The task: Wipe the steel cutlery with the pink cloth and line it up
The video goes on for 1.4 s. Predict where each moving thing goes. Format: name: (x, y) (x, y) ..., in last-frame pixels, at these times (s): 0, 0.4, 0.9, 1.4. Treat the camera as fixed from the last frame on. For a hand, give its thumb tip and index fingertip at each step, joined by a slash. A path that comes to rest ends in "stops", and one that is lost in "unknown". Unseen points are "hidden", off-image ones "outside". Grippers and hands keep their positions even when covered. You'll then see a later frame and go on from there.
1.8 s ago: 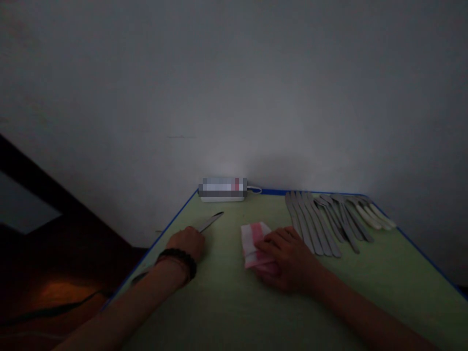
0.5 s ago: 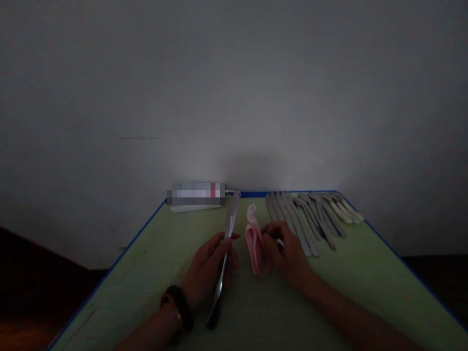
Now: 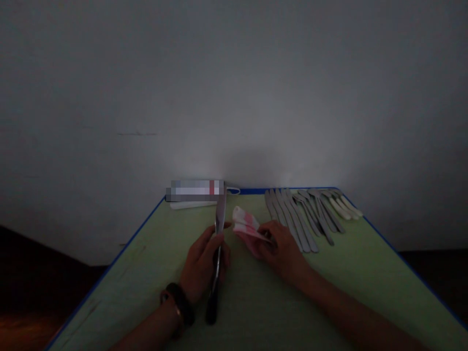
steel table knife: (218, 251) (216, 256) (214, 243) (231, 255)
pink and white striped cloth: (250, 232) (257, 238) (257, 254) (262, 240)
left hand: (226, 234)/(229, 226) (223, 234)/(231, 229) (216, 229)/(229, 243) (242, 254)/(246, 241)
right hand: (263, 246)/(258, 237) (265, 236)/(264, 234) (272, 240)/(267, 229) (280, 221)/(274, 219)

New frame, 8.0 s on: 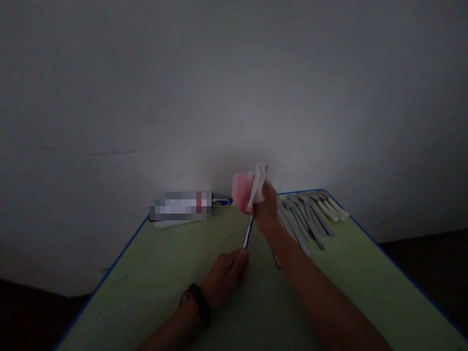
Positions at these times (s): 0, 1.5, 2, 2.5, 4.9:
left hand: (249, 251)/(244, 274) (249, 254)/(248, 273) (254, 260)/(248, 281) (248, 250)/(248, 268) (244, 245)/(241, 268)

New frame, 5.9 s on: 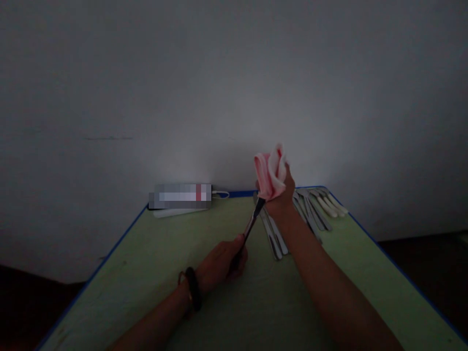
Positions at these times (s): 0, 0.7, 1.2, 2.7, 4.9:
steel table knife: (257, 212) (239, 215) (248, 208) (244, 214) (245, 205)
pink and white striped cloth: (229, 201) (234, 195) (255, 176) hidden (237, 196)
left hand: (244, 234)/(243, 263) (238, 227)/(237, 245) (237, 228)/(239, 246) (237, 230)/(240, 234) (238, 237)/(236, 250)

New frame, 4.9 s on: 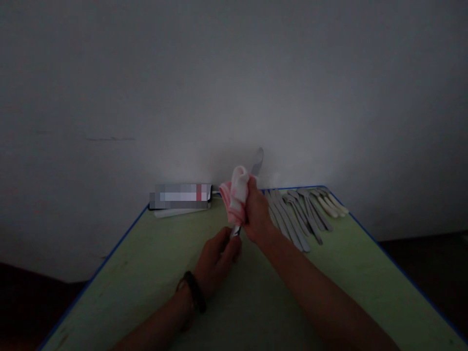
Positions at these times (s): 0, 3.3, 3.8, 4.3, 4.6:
steel table knife: (245, 206) (237, 219) (256, 212) (246, 212) (254, 212)
pink and white striped cloth: (237, 196) (227, 204) (238, 194) (248, 185) (262, 177)
left hand: (238, 238)/(236, 250) (241, 237)/(232, 260) (242, 235)/(248, 243) (237, 228)/(242, 243) (238, 230)/(244, 245)
right hand: (252, 176)/(234, 190) (245, 183)/(236, 191) unknown

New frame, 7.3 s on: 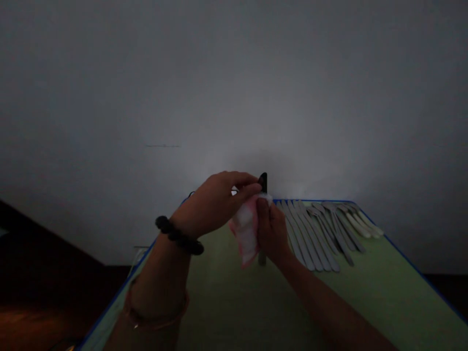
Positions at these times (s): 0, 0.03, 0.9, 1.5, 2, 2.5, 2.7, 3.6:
steel table knife: (263, 216) (263, 216) (258, 228) (262, 238) (262, 235) (266, 225) (263, 236) (261, 228)
pink and white striped cloth: (248, 229) (248, 229) (245, 258) (249, 265) (250, 260) (253, 250) (252, 263) (246, 258)
left hand: (259, 187)/(263, 188) (261, 188)/(264, 189) (257, 194)/(258, 193) (268, 200)/(267, 202) (267, 203)/(266, 203) (273, 202)/(272, 202) (271, 200)/(267, 201) (271, 190)/(265, 200)
right hand: (260, 202)/(254, 216) (260, 202)/(255, 216) (256, 240)/(250, 246) (258, 253)/(253, 256) (257, 244)/(260, 253) (260, 234)/(263, 242) (258, 244)/(263, 254) (253, 246)/(256, 250)

